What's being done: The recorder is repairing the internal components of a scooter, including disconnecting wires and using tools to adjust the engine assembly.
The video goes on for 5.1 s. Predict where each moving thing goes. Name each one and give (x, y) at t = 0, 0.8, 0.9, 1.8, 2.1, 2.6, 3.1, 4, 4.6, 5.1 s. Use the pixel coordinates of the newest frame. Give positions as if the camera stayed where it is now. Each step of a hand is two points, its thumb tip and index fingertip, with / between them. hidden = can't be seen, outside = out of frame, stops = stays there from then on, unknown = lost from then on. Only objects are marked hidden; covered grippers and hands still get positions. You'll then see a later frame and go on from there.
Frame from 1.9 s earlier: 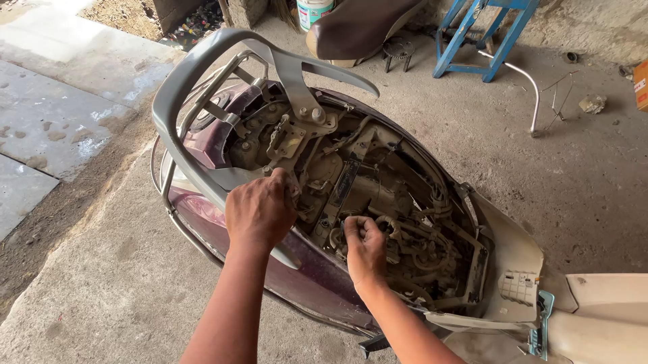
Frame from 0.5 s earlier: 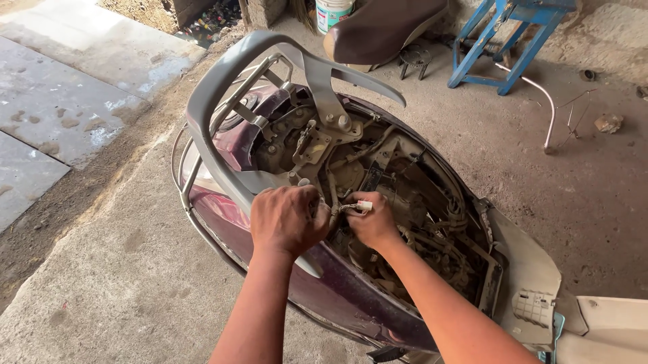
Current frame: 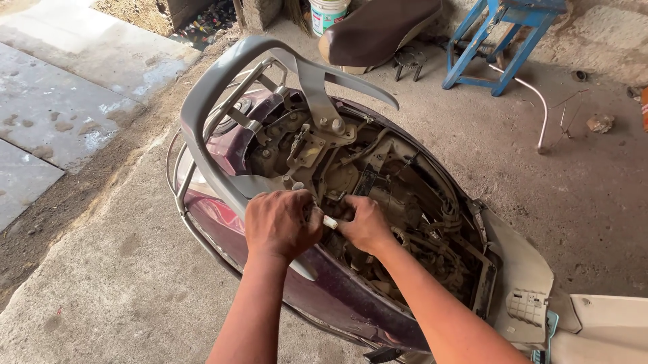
white wire connector: (330, 222) (337, 224) (336, 223) (350, 224) (350, 225) (354, 215) (344, 219) (332, 229) stops
left hand: (314, 211)/(304, 213) (310, 211)/(303, 216) (312, 212)/(302, 215) (311, 210)/(304, 212) (311, 211)/(305, 215) (312, 212)/(304, 217) (313, 213)/(304, 217) (311, 203)/(300, 211) (314, 216)/(297, 221) (300, 207)/(295, 218)
right hand: (332, 221)/(338, 212) (338, 231)/(335, 204) (337, 232)/(333, 205) (343, 226)/(339, 205) (346, 225)/(338, 217) (347, 217)/(347, 203) (345, 219)/(346, 205) (406, 296)/(410, 300) (403, 301)/(409, 301) (403, 303)/(409, 300)

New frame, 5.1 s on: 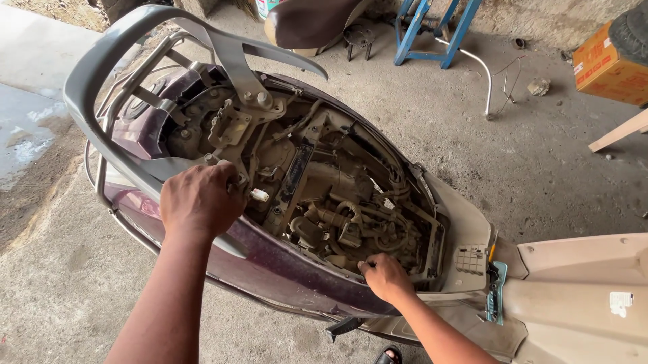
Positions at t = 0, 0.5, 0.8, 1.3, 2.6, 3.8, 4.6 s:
left hand: (232, 178)/(230, 189) (239, 175)/(229, 191) (237, 174)/(229, 189) (232, 171)/(222, 191) (236, 186)/(225, 192) (238, 181)/(227, 186) outside/(475, 331)
right hand: (360, 264)/(368, 262) (360, 265)/(366, 263) (360, 265)/(363, 268) (359, 258)/(357, 246) (400, 262)/(396, 253) (435, 268)/(435, 266) outside

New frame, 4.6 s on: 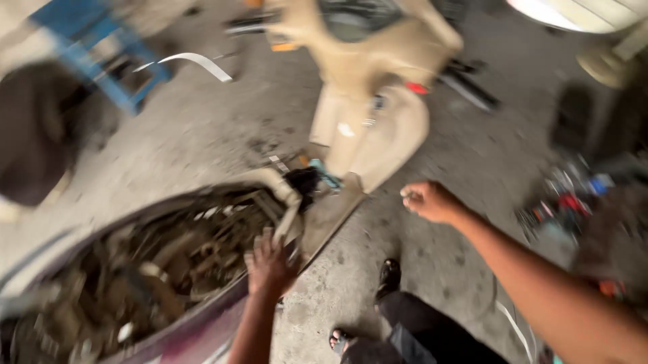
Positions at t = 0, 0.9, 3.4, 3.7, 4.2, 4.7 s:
T-handle socket wrench: hidden hidden outside outside outside (565, 16)
left hand: (304, 256)/(282, 232) (412, 149)/(402, 146) unknown
right hand: (405, 203)/(404, 195) (574, 122)/(570, 124) outside outside outside outside

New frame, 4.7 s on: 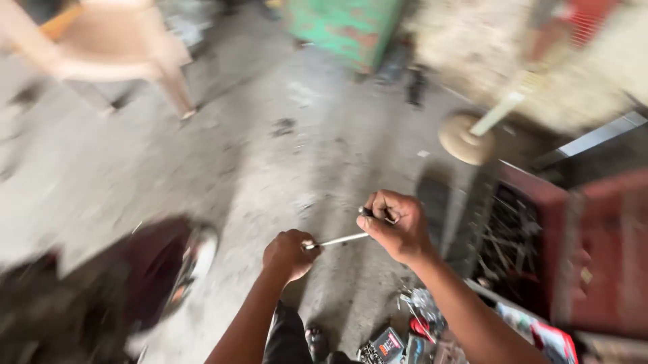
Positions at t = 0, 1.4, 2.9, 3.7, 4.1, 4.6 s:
T-handle socket wrench: (349, 238) outside outside outside outside outside
left hand: (322, 245)/(317, 244) outside outside outside outside outside
right hand: (361, 222)/(381, 223) outside outside outside outside outside

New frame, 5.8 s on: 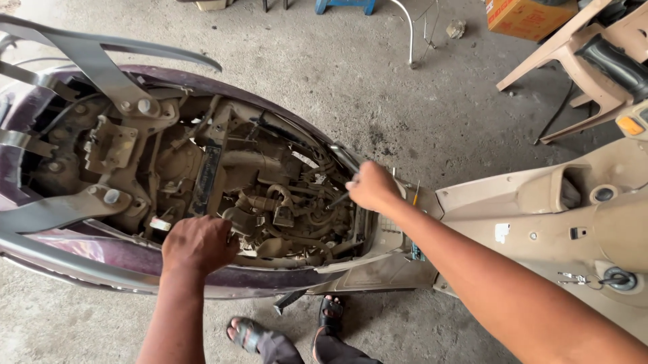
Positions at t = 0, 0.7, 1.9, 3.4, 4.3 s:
T-handle socket wrench: (346, 195) hidden (339, 181) (328, 190) (336, 170)
left hand: (233, 238)/(222, 238) (346, 203)/(335, 158) (279, 236)/(281, 236) (315, 215)/(315, 205) (310, 161)/(328, 162)
right hand: (353, 188)/(361, 187) (344, 162)/(345, 163) (334, 159)/(337, 159) (334, 191)/(332, 193) (341, 180)/(332, 173)

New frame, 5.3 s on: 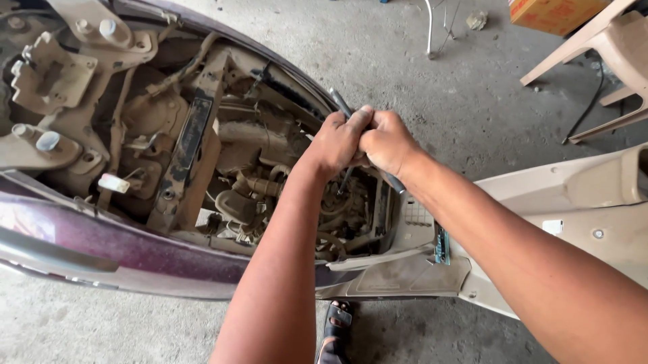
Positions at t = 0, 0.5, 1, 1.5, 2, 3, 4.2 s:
T-handle socket wrench: (352, 164) (353, 164) (536, 87) (477, 253) (420, 274) (420, 274) hidden
left hand: (367, 108)/(372, 137) (370, 108)/(374, 135) (322, 188)/(305, 192) (305, 224)/(294, 217) (303, 226)/(298, 220) (324, 203)/(323, 199) (334, 188)/(334, 195)
right hand: (360, 145)/(349, 136) (357, 146)/(347, 133) (535, 116)/(527, 116) (466, 260)/(468, 257) (445, 257)/(449, 230) (396, 233)/(394, 226) (396, 239)/(390, 233)

